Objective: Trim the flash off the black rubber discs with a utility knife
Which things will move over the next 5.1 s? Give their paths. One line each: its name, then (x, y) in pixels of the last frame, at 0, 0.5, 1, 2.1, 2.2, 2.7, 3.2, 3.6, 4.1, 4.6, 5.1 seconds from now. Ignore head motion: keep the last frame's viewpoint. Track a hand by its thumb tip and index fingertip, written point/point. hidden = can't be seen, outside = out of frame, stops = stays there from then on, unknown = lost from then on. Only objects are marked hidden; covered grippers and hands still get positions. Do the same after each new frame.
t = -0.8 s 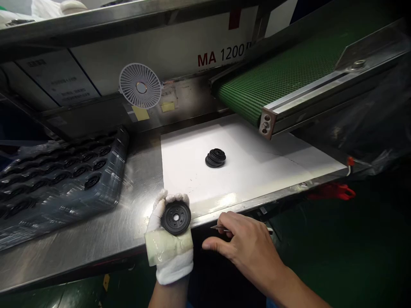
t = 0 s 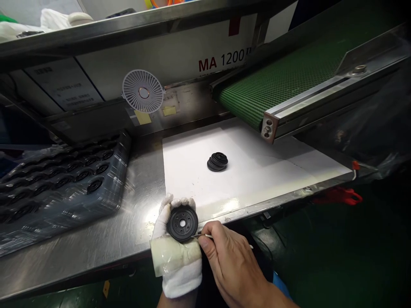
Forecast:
black rubber disc: (182, 223) (185, 226) (178, 212) (153, 188) stops
black rubber disc: (219, 159) (219, 159) (219, 159) (207, 171) (196, 196) (190, 230) (191, 225) (189, 233) (181, 232) (175, 244) outside
slim metal utility knife: (207, 236) (214, 236) (240, 210) (244, 199) (235, 207) (206, 228) (204, 234) (206, 230) (193, 243) (193, 243) outside
left hand: (169, 207)/(168, 199) (172, 212)/(169, 198) (172, 193)/(174, 184) (213, 162)/(214, 153) (195, 183)/(202, 175) (182, 212)/(188, 204) (182, 210)/(186, 201) (182, 212)/(185, 203) (171, 210)/(170, 203) (164, 219)/(165, 212) unknown
right hand: (204, 235)/(206, 245) (214, 236)/(212, 239) (242, 216)/(231, 203) (247, 200)/(238, 200) (238, 208)/(229, 210) (210, 229)/(213, 241) (207, 236)/(208, 246) (210, 234)/(213, 246) (197, 243)/(200, 255) (199, 244)/(201, 255) unknown

